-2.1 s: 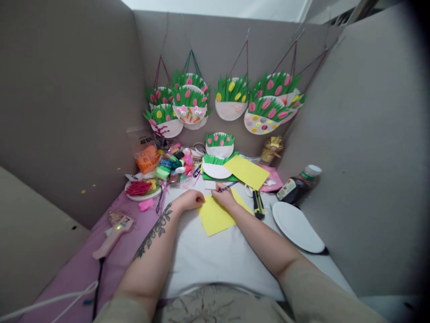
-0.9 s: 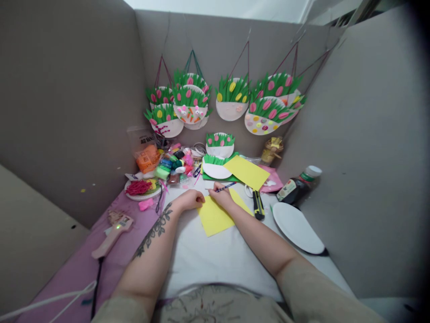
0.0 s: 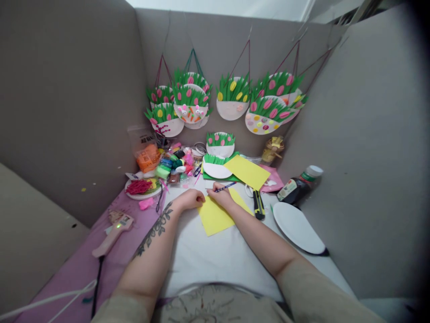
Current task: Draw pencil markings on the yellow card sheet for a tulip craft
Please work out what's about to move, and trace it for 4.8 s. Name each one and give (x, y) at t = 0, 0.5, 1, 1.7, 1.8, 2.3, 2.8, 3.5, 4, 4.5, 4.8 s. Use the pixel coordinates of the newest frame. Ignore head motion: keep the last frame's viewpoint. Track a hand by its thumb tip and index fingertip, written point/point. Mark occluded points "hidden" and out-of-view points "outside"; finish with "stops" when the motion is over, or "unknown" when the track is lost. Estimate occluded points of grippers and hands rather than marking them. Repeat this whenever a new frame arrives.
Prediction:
dark blue pencil: (223, 188) (224, 188) (224, 188) (223, 188) (223, 189) (222, 189) (239, 185) (231, 184) (226, 190) stops
left hand: (199, 204)/(205, 203) (199, 204)/(205, 203) (199, 204)/(205, 203) (199, 204)/(205, 202) (199, 204)/(205, 202) (199, 204)/(204, 203) (199, 199)/(198, 195) (194, 200)/(196, 197) (198, 200)/(204, 201) stops
right hand: (209, 190)/(216, 193) (214, 189)/(219, 192) (213, 190)/(217, 192) (210, 189)/(216, 193) (209, 190)/(216, 193) (210, 190)/(216, 193) (223, 181)/(225, 186) (216, 186)/(223, 190) (212, 189)/(218, 193) stops

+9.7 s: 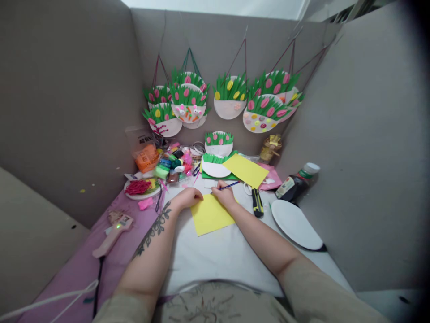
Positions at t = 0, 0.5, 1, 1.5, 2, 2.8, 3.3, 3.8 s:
dark blue pencil: (226, 187) (226, 187) (225, 188) (224, 188) (224, 188) (228, 186) (241, 183) (230, 185)
left hand: (198, 200)/(203, 200) (197, 200)/(203, 200) (198, 200)/(203, 200) (197, 200)/(203, 200) (197, 200)/(203, 200) (197, 200)/(203, 200) (195, 199)/(195, 195) (189, 195)/(191, 195)
right hand: (215, 188)/(219, 191) (215, 189)/(219, 192) (212, 189)/(218, 192) (211, 189)/(217, 192) (212, 188)/(218, 192) (216, 188)/(221, 191) (230, 175)/(232, 183) (214, 185)/(220, 187)

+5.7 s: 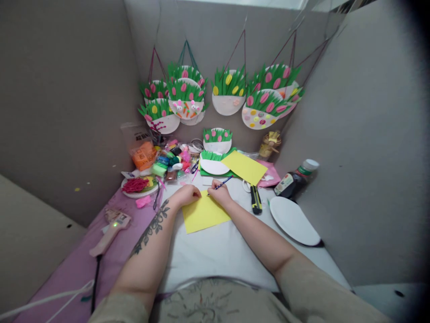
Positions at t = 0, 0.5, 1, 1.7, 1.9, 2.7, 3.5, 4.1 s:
dark blue pencil: (221, 185) (222, 184) (222, 183) (222, 184) (222, 183) (222, 185) (220, 185) (233, 181)
right hand: (211, 189)/(215, 191) (213, 190)/(216, 190) (214, 189)/(217, 190) (214, 187)/(217, 189) (213, 186)/(217, 188) (210, 185)/(215, 188) (208, 185)/(214, 189) (219, 179)/(224, 185)

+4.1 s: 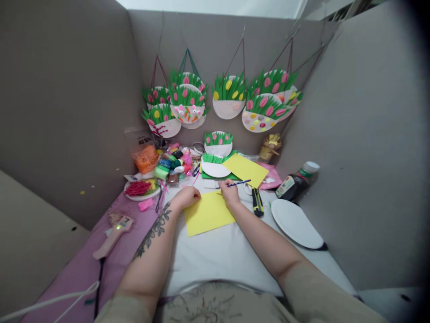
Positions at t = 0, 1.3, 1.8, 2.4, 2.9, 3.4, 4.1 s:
dark blue pencil: (234, 184) (224, 190) stops
right hand: (221, 182)/(225, 187) (211, 190)/(217, 194) (211, 190)/(217, 194) (211, 191)/(217, 194) (211, 192)/(217, 195) (213, 194)/(218, 195) (215, 194)/(219, 195)

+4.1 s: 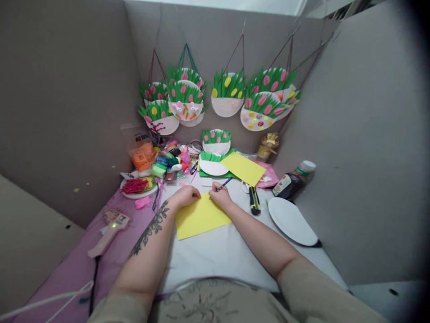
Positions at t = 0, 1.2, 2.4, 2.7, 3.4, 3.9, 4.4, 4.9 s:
dark blue pencil: (222, 187) (222, 185) (222, 187) (222, 187) (221, 187) (233, 184) (228, 186) (227, 187)
right hand: (212, 192)/(216, 193) (213, 191)/(217, 191) (212, 188)/(215, 191) (211, 188)/(215, 191) (209, 188)/(214, 191) (219, 184)/(221, 187) (214, 187)/(220, 190) (214, 187)/(220, 191)

